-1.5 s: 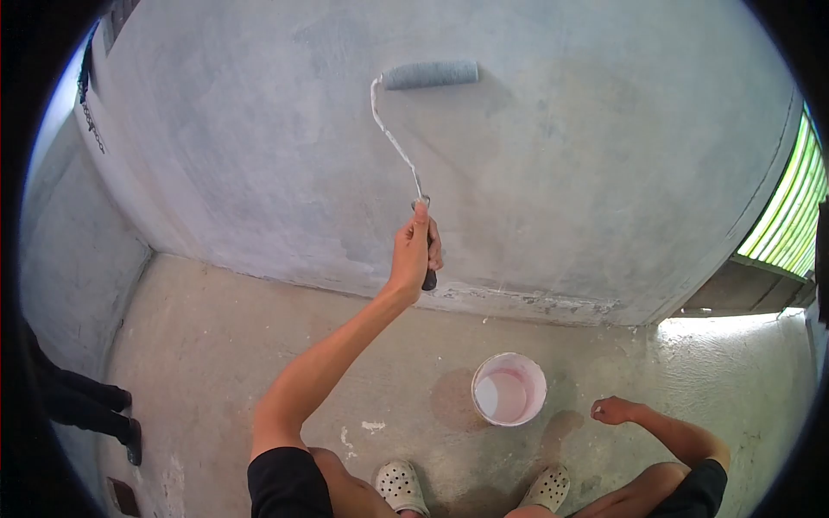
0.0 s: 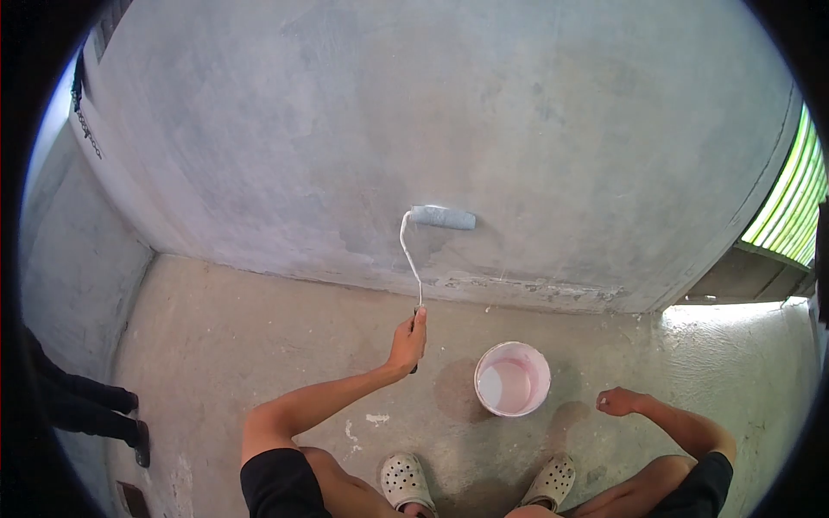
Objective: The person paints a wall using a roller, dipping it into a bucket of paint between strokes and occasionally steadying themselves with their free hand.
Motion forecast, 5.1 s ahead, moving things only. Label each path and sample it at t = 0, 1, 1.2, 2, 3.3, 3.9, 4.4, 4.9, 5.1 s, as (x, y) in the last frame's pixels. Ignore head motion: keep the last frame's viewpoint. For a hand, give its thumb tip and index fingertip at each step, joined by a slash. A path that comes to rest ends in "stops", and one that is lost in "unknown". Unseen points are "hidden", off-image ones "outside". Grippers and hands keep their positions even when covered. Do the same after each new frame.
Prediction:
paint roller with black handle: (411, 263) (430, 313) (429, 303) (450, 295) (440, 168) (364, 80) (376, 269) (337, 172) (363, 242)
left hand: (422, 311)/(423, 335) (438, 342)/(438, 369) (437, 337)/(437, 365) (458, 329)/(457, 361) (458, 227)/(456, 270) (387, 140)/(394, 194) (384, 309)/(388, 338) (348, 227)/(363, 266) (374, 288)/(379, 318)
right hand: (597, 408)/(598, 404) (599, 406)/(600, 402) (602, 406)/(603, 403) (605, 407)/(605, 403) (589, 394)/(587, 389) (588, 398)/(588, 392) (592, 404)/(592, 398) (584, 402)/(585, 396) (584, 405)/(584, 399)

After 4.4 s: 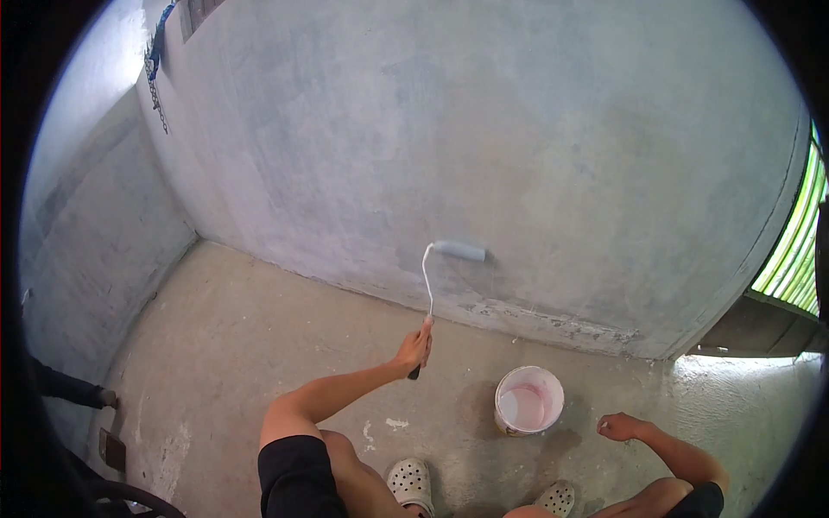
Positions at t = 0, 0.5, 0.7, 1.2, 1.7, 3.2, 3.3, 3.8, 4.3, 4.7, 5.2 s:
paint roller with black handle: (427, 282) (413, 195) (420, 258) (424, 321) (433, 324) (547, 320) (561, 322) (601, 288) (667, 113) (638, 97) outside
left hand: (428, 317)/(426, 344) (415, 239)/(421, 274) (424, 298)/(422, 325) (430, 340)/(421, 364) (435, 340)/(425, 365) (549, 389)/(533, 392) (551, 401)/(541, 402) (568, 375)/(569, 365) (483, 47)/(483, 33) outside outside
right hand: (598, 432)/(599, 428) (591, 430)/(592, 426) (591, 432)/(591, 428) (594, 432)/(594, 428) (598, 434)/(600, 431) (548, 384)/(529, 397) (546, 388)/(528, 399) (563, 335)/(549, 333) (661, 170)/(656, 189) (622, 141)/(615, 139) (633, 15)/(625, 24)

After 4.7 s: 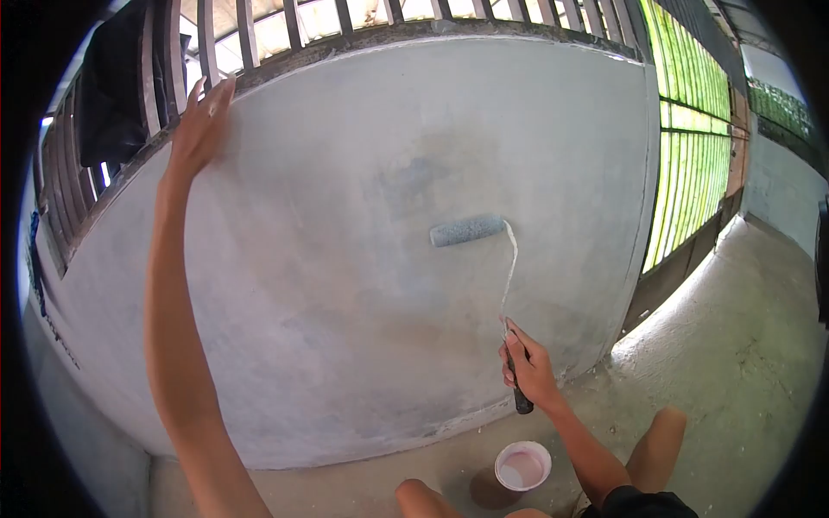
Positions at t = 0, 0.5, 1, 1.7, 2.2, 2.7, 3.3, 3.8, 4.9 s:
paint roller with black handle: (510, 276) (498, 181) (490, 210) (467, 226) (464, 304) (424, 210) (394, 218) (411, 288) (346, 258)
right hand: (511, 336)/(502, 320) (504, 236)/(490, 224) (494, 275)/(488, 257) (468, 293)/(462, 273) (459, 363)/(456, 346) (416, 286)/(415, 267) (393, 297)/(397, 276) (410, 361)/(413, 339) (345, 336)/(350, 316)

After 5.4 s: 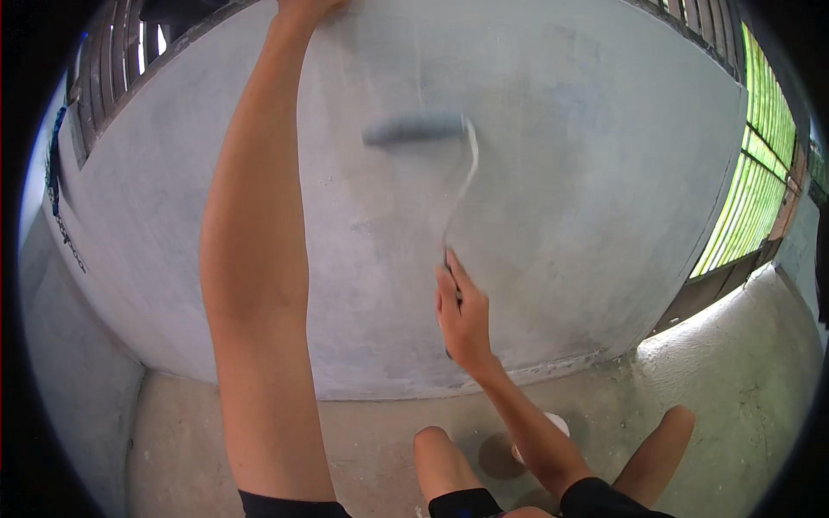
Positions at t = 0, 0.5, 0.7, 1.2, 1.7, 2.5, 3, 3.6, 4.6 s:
paint roller with black handle: (465, 188) (442, 285) (423, 200) (436, 300) (641, 269) (630, 241) (617, 252) (631, 202) (663, 209)
right hand: (440, 275)/(446, 253) (427, 349)/(433, 327) (403, 288)/(409, 262) (433, 364)/(439, 344) (629, 319)/(617, 311) (622, 297)/(615, 285) (608, 303)/(599, 294) (622, 260)/(610, 250) (651, 257)/(636, 249)

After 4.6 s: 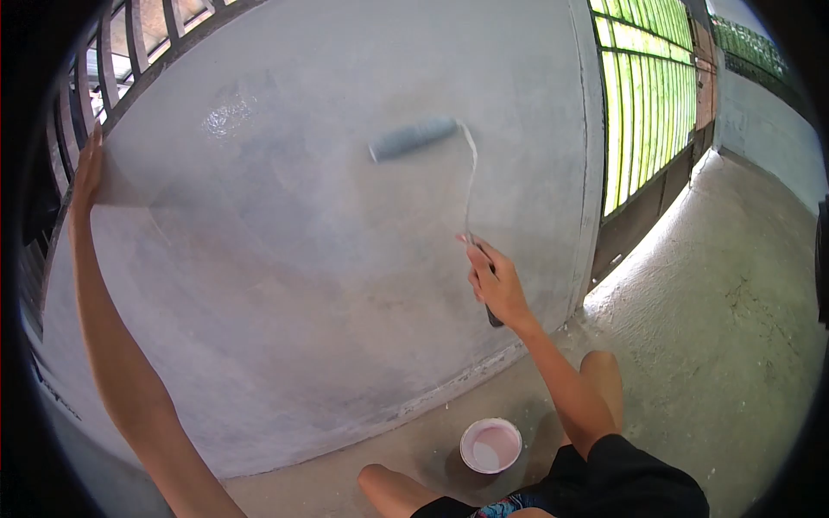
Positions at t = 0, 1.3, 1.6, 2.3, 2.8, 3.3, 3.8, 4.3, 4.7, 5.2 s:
paint roller with black handle: (471, 183) (511, 202) (500, 61) (524, 62) (549, 118) (573, 129) (587, 82) (590, 45) (596, 109) (596, 57)
right hand: (470, 252)/(458, 245) (512, 252)/(501, 243) (501, 112)/(481, 117) (523, 105)/(501, 108) (546, 164)/(525, 166) (579, 168)/(564, 169) (593, 121)/(576, 122) (595, 75)/(574, 81) (604, 143)/(585, 146) (603, 86)/(583, 94)

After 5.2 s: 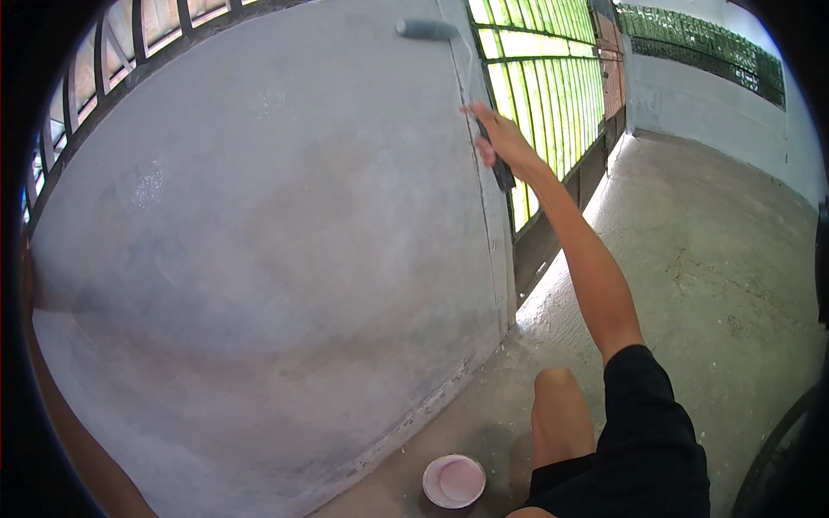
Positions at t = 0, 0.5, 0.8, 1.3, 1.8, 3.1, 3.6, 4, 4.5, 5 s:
paint roller with black handle: (469, 74) (496, 267) (476, 399) (467, 451) (462, 473) hidden hidden hidden hidden hidden
right hand: (478, 105)/(461, 117) (512, 302)/(500, 309) (504, 425)/(498, 426) (496, 476)/(494, 469) (496, 497)/(496, 489) unknown

